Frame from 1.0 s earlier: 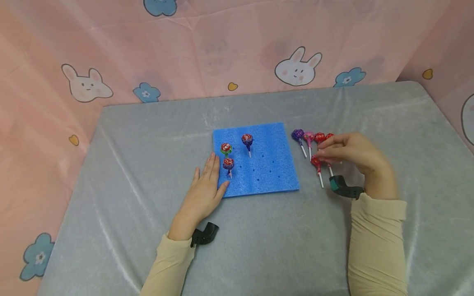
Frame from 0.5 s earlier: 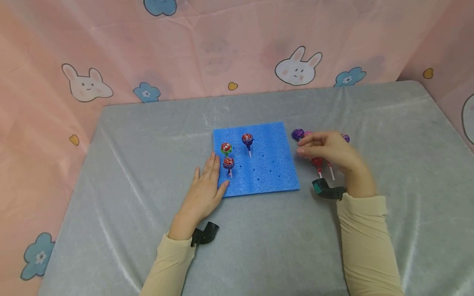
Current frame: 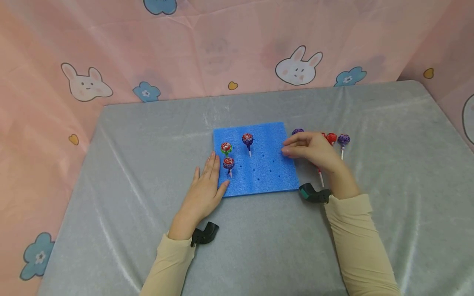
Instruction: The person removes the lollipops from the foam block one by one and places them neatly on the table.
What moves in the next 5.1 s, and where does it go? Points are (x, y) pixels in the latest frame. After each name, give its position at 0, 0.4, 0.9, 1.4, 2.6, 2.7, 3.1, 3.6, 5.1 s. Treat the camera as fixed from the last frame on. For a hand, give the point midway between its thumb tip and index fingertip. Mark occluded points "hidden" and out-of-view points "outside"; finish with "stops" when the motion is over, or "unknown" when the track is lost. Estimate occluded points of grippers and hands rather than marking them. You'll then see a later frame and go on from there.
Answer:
right hand: (290, 148) (283, 147) (277, 149) (273, 149) (270, 151) (270, 151) (270, 151) (266, 153) (237, 172)

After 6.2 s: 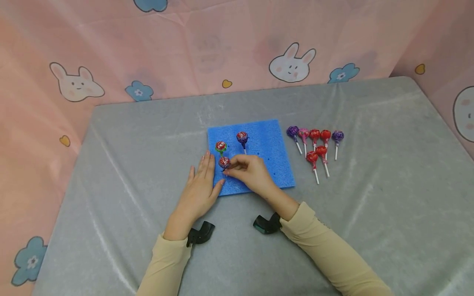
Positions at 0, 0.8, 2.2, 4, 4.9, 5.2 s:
purple lollipop: (224, 165) (233, 157) (311, 144) (334, 155) stops
right hand: (233, 170) (240, 164) (318, 153) (340, 155) (284, 133) (262, 134)

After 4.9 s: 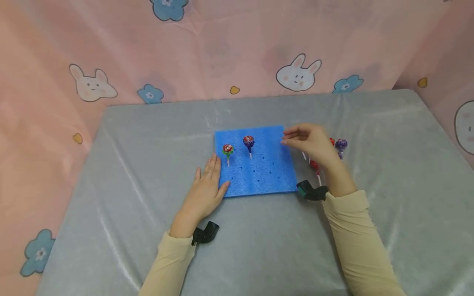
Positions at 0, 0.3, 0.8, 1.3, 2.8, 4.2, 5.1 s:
purple lollipop: (249, 144) (249, 144) (248, 145) (249, 145) (297, 138) (305, 165) (351, 151)
right hand: (290, 138) (268, 138) (253, 147) (253, 151) (301, 146) (314, 169) (358, 157)

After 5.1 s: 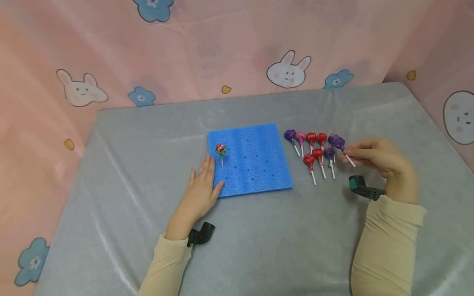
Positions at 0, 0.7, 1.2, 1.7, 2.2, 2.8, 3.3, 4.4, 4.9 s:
purple lollipop: (341, 146) (342, 157) stops
right hand: (348, 152) (346, 162) (346, 164) (349, 153) (328, 143) (274, 152) (242, 156) (228, 159) (229, 157)

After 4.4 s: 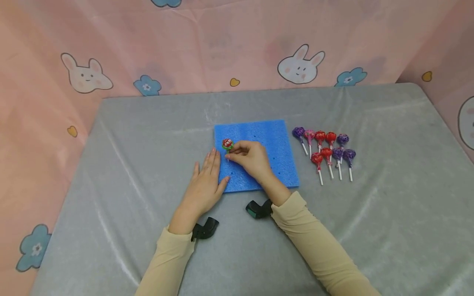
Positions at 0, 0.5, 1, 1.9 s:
green and red lollipop: (228, 146) (229, 146) (233, 142) (282, 145)
right hand: (235, 154) (235, 153) (238, 150) (289, 154)

